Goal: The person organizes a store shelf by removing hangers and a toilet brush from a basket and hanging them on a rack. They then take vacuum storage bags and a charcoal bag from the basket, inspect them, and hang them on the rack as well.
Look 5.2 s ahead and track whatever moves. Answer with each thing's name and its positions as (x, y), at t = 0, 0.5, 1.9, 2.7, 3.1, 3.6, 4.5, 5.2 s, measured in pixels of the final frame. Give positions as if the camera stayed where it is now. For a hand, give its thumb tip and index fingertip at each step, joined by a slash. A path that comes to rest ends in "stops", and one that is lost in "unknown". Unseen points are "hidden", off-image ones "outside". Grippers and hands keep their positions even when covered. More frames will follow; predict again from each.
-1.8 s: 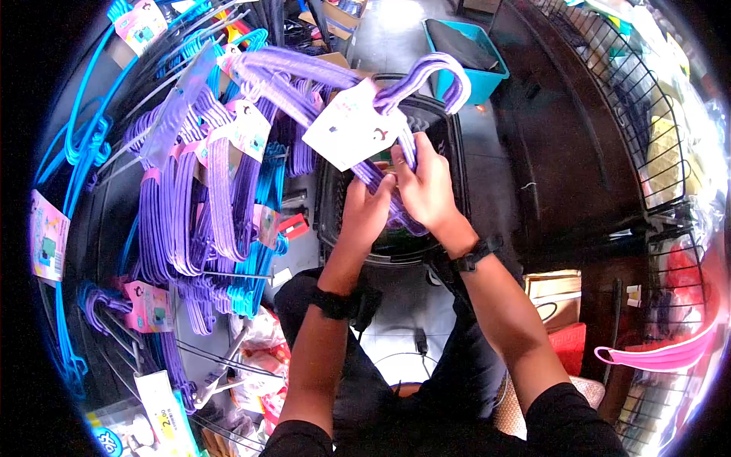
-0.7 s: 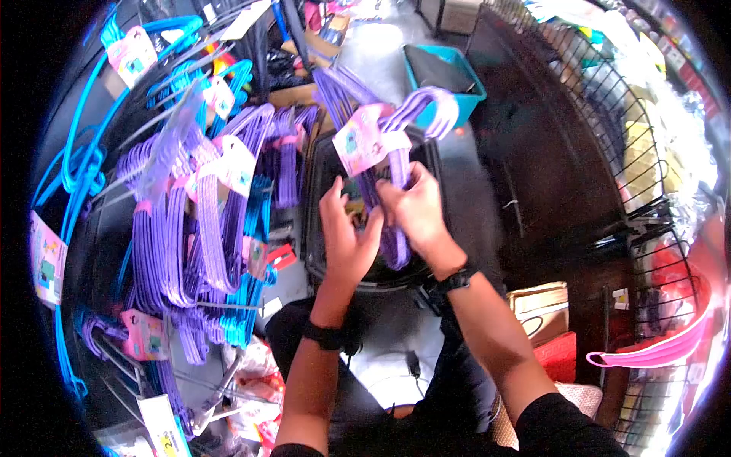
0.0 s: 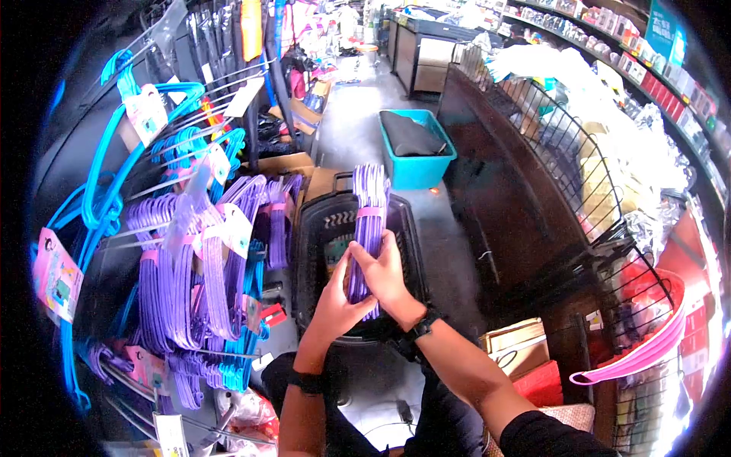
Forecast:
bundle of purple hangers: (368, 228) (332, 279) (222, 395) (213, 388) (215, 387) (214, 392) (214, 395) (193, 353)
left hand: (376, 294)/(353, 249) (340, 351)/(332, 329) outside/(229, 444) outside/(206, 441) outside/(198, 440) outside/(202, 450) outside (232, 439)/(214, 432)
right hand: (355, 242)/(369, 235) (322, 297)/(335, 280) (235, 379)/(235, 370) (220, 386)/(226, 368) (219, 390)/(228, 368) (221, 395)/(227, 374) (215, 412)/(223, 383) (197, 381)/(205, 361)

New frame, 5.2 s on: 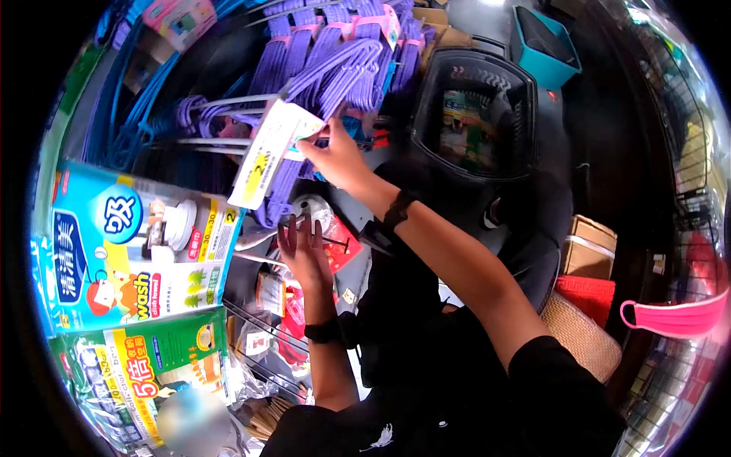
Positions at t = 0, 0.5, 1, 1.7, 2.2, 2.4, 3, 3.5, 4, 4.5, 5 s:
green vacuum storage bag pack: (468, 129) (468, 129) (468, 129) (458, 128) (479, 99) (502, 64) (507, 56) (508, 52) (508, 51) (504, 49) (501, 48)
left hand: (303, 227)/(281, 222) (379, 218)/(376, 208) (487, 95)/(486, 88) (455, 101)/(454, 98) (460, 77)/(453, 82) (469, 61)/(468, 59) (476, 54)/(480, 50) (480, 54)/(486, 52) (478, 53)/(485, 50) (476, 52)/(483, 49) (474, 53)/(480, 53)
right hand: (300, 145)/(316, 131) (353, 166)/(353, 163) (484, 64)/(480, 69) (460, 130)/(464, 138) (485, 89)/(486, 95) (519, 74)/(513, 69) (529, 74)/(521, 68) (530, 74)/(522, 67) (528, 76)/(521, 69) (533, 71)/(531, 70) (538, 75)/(536, 73)

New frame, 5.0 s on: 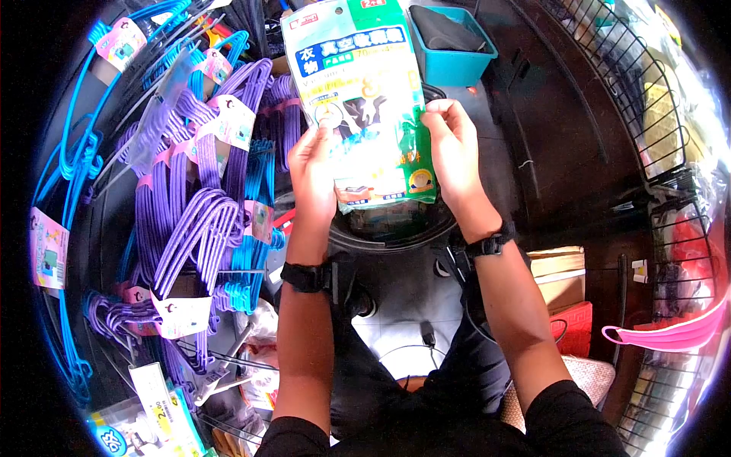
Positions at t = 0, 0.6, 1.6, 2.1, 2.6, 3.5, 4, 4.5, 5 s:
green vacuum storage bag pack: (361, 101) (360, 106) (272, 148) (319, 134) (345, 125) (307, 129) (164, 384) outside outside
left hand: (325, 126)/(337, 118) (315, 121)/(330, 112) (287, 137)/(323, 114) (305, 131)/(328, 127) (310, 133)/(316, 135) (344, 272)/(278, 217) outside outside unknown
right hand: (426, 115)/(424, 112) (432, 110)/(422, 110) (396, 135)/(396, 142) (402, 129)/(398, 139) (402, 138)/(400, 138) (421, 153)/(381, 119) outside outside unknown

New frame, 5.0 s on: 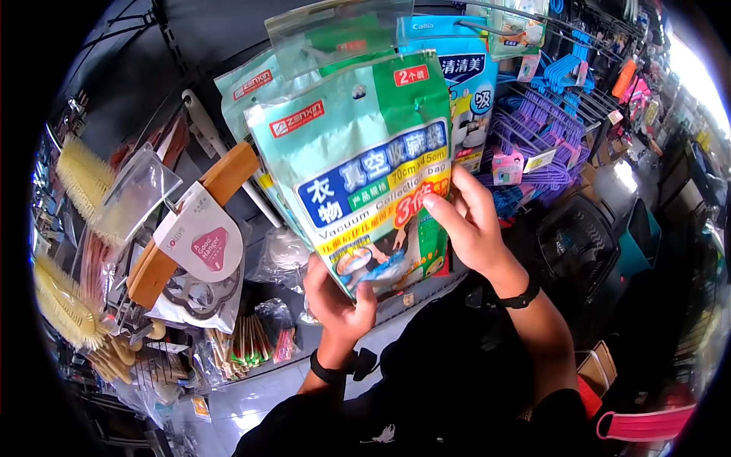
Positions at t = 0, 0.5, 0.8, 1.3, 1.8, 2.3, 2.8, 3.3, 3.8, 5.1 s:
green vacuum storage bag pack: (368, 183) (346, 162) (348, 162) (355, 163) (329, 143) (310, 126) (576, 189) stops
green vacuum storage bag pack: (575, 263) (575, 263) (575, 263) (575, 263) (575, 263) (575, 263) (575, 263) (575, 263) (567, 266) (614, 197)
left hand: (364, 280)/(330, 254) (354, 262)/(304, 229) (354, 253)/(309, 222) (356, 256)/(311, 223) (332, 214)/(296, 196) (333, 207)/(293, 190) (507, 254)/(516, 235) (594, 232)/(599, 227) (573, 259)/(569, 257) (600, 210)/(595, 193)
right hand: (425, 196)/(422, 178) (411, 167)/(415, 160) (415, 164)/(412, 151) (418, 161)/(417, 142) (381, 132)/(383, 124) (397, 152)/(413, 132) (658, 293)/(668, 287) (652, 222)/(651, 218) (562, 260)/(563, 269) (591, 219)/(617, 220)

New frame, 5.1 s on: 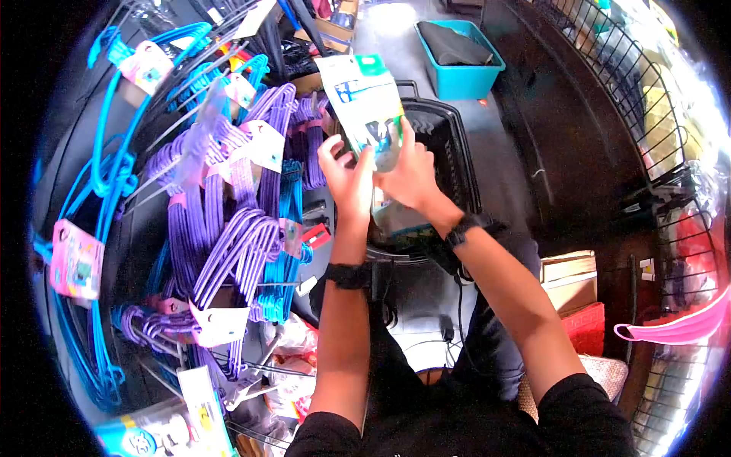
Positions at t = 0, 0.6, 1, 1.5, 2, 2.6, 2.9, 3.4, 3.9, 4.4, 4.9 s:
green vacuum storage bag pack: (365, 112) (358, 128) (369, 146) (366, 167) (373, 166) (370, 159) (372, 157) (379, 163) (362, 209) outside outside
left hand: (369, 151)/(338, 138) (345, 160)/(345, 149) (344, 172)/(346, 159) (343, 200)/(345, 182) (345, 190)/(348, 180) (345, 194)/(347, 177) (347, 201)/(351, 181) (348, 195)/(352, 187) (335, 258)/(333, 236) outside outside
right hand: (370, 179)/(409, 122) (405, 158)/(434, 120) (417, 157)/(416, 154) (417, 178)/(417, 176) (424, 178)/(422, 178) (426, 176)/(420, 178) (429, 180)/(424, 181) (429, 182)/(425, 182) (423, 211)/(415, 217) outside outside

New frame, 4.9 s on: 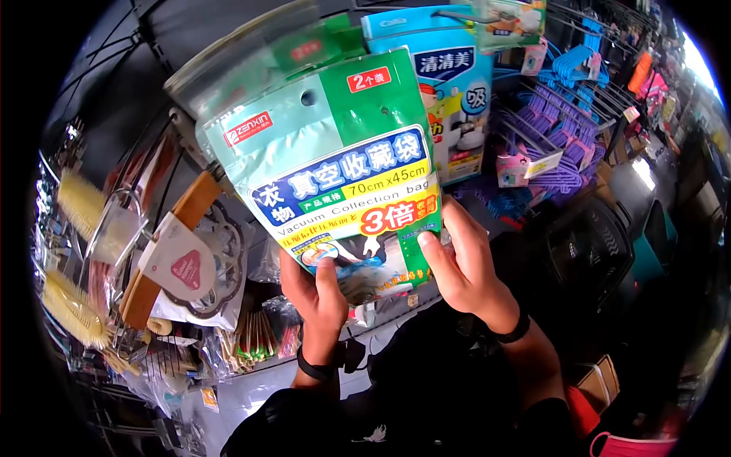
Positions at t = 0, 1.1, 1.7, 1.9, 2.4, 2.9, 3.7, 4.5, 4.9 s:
green vacuum storage bag pack: (343, 189) (305, 170) (296, 177) (296, 177) (296, 177) hidden hidden hidden hidden
left hand: (323, 261)/(305, 226) (287, 221)/(272, 206) (334, 251)/(322, 247) (378, 275)/(374, 277) (568, 252)/(574, 246) (617, 232)/(617, 233) (598, 242)/(595, 240) (606, 254)/(607, 252) (623, 241)/(625, 241)
right hand: (427, 236)/(429, 222) (379, 188)/(387, 178) (457, 200)/(457, 189) (513, 211)/(515, 199) (603, 226)/(605, 217) (639, 230)/(635, 231) (585, 265)/(589, 266) (577, 267)/(579, 268) (595, 251)/(596, 254)

